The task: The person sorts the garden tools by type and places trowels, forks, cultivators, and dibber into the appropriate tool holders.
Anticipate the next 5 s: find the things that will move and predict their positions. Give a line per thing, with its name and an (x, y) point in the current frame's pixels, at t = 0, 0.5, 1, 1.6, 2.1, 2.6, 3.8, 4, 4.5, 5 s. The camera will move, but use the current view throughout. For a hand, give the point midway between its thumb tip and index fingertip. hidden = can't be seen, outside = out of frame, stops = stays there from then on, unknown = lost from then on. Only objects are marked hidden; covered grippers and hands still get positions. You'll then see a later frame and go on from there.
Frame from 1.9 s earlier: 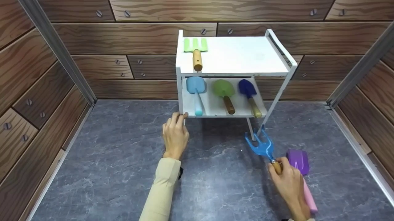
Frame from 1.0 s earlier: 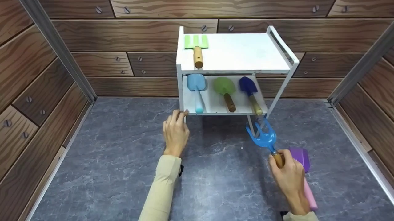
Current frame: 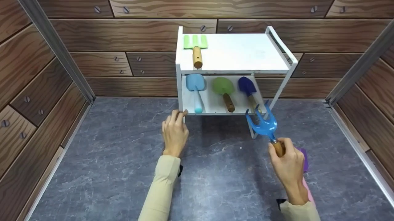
blue three-prong cultivator with wooden handle: (271, 136) (270, 127) (268, 120) (265, 114) (264, 110) (262, 106) (261, 90) (262, 82) (257, 72) (244, 59)
right hand: (277, 144) (275, 136) (273, 129) (270, 124) (271, 120) (270, 118) (275, 109) (277, 105) (273, 94) (257, 79)

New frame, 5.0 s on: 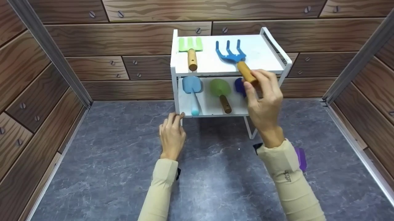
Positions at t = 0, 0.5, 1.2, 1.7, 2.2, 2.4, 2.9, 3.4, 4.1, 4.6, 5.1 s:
blue three-prong cultivator with wooden handle: (239, 61) (228, 52) stops
right hand: (252, 80) (237, 69) (232, 70) (241, 73) (255, 91) (258, 95) (260, 102) (266, 108) (274, 116) (280, 127) (286, 134)

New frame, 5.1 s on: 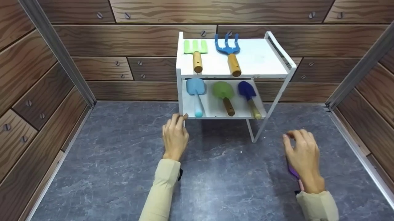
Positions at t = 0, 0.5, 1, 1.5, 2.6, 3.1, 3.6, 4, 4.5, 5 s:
purple shovel with pink handle: (294, 171) (294, 171) (294, 171) (294, 171) (298, 171) (298, 170) (298, 166) (298, 163) (294, 155) (292, 151)
right hand: (289, 137) (292, 144) (296, 154) (297, 163) (303, 181) (305, 182) (304, 178) (303, 175) (302, 169) (300, 163)

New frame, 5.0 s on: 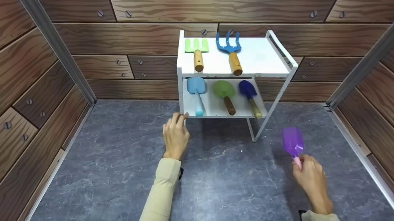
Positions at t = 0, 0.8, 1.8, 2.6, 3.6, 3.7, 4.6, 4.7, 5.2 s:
purple shovel with pink handle: (294, 150) (295, 140) (293, 126) (289, 115) (285, 96) (287, 93) (280, 66) (280, 66) (274, 62)
right hand: (300, 162) (301, 154) (299, 141) (294, 131) (291, 114) (292, 112) (291, 86) (292, 88) (294, 80)

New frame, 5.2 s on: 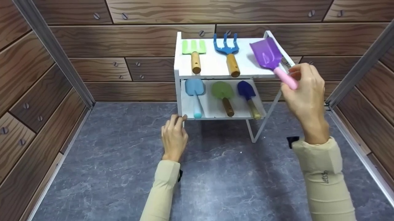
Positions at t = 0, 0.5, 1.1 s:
purple shovel with pink handle: (272, 63) (268, 56) (262, 51)
right hand: (292, 81) (284, 71) (274, 67)

